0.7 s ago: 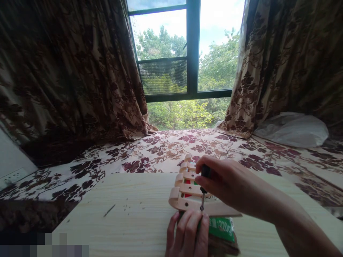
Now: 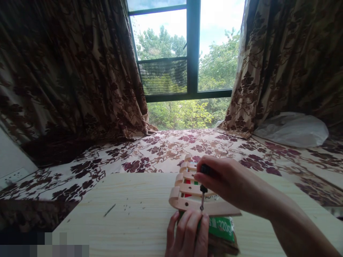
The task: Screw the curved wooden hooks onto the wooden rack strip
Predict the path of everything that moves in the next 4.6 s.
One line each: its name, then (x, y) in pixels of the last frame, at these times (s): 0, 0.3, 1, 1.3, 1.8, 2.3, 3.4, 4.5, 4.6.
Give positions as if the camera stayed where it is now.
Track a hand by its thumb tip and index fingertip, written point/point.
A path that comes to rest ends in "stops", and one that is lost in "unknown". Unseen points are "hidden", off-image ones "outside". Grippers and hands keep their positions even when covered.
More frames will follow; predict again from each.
right hand: (197, 176)/(204, 182) (202, 183)/(201, 183) (199, 177)/(207, 182) (198, 185)/(202, 188) (199, 185)/(204, 191) (198, 183)/(204, 188) (196, 176)/(207, 183) (198, 172)/(208, 181) (199, 174)/(206, 182)

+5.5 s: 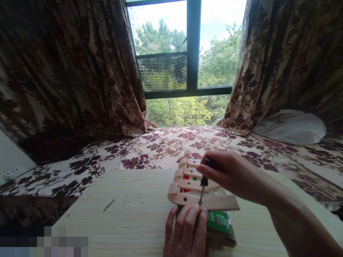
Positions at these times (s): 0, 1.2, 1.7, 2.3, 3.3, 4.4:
right hand: (199, 169)/(207, 177) (199, 179)/(202, 182) (198, 174)/(200, 179) (197, 171)/(204, 177) (198, 171)/(204, 178) (197, 176)/(200, 177)

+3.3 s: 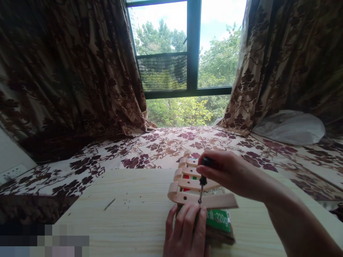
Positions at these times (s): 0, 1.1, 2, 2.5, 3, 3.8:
right hand: (198, 170)/(203, 177) (196, 174)/(200, 175) (193, 171)/(204, 177) (196, 174)/(198, 177) (196, 169)/(198, 169) (196, 165)/(205, 170)

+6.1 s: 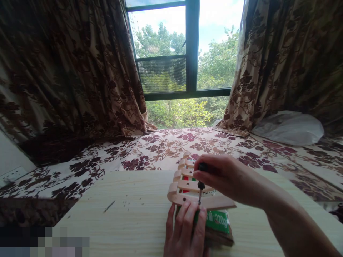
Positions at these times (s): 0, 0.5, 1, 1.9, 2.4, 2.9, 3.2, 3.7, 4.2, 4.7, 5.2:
right hand: (196, 175)/(200, 180) (193, 177)/(200, 183) (195, 177)/(201, 183) (196, 177)/(200, 180) (196, 175)/(197, 173) (197, 172)/(197, 175) (196, 163)/(207, 171) (193, 165)/(205, 171) (195, 165)/(204, 171) (194, 165)/(207, 172) (197, 163)/(206, 170)

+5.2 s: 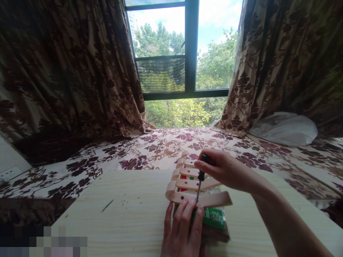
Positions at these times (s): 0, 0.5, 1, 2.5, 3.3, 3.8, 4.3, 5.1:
left hand: (202, 236)/(202, 210) (201, 235)/(202, 209) (202, 235)/(202, 209) (203, 236)/(202, 209) (205, 239)/(201, 209) (197, 230)/(201, 210) (203, 236)/(203, 210) (202, 237)/(202, 210)
right hand: (195, 162)/(203, 169) (193, 161)/(202, 168) (197, 157)/(209, 166) (194, 173)/(197, 174) (196, 165)/(202, 169) (196, 168)/(202, 173) (192, 164)/(200, 169) (196, 175)/(198, 177)

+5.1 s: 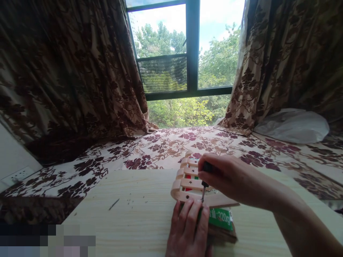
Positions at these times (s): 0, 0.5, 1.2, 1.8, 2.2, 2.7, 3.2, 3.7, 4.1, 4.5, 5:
right hand: (200, 174)/(203, 176) (200, 172)/(205, 175) (199, 165)/(207, 170) (200, 168)/(204, 171) (199, 162)/(209, 169) (200, 162)/(209, 167) (201, 162)/(208, 167) (201, 163)/(209, 169) (202, 166)/(207, 170) (204, 174)/(205, 178) (200, 171)/(204, 175)

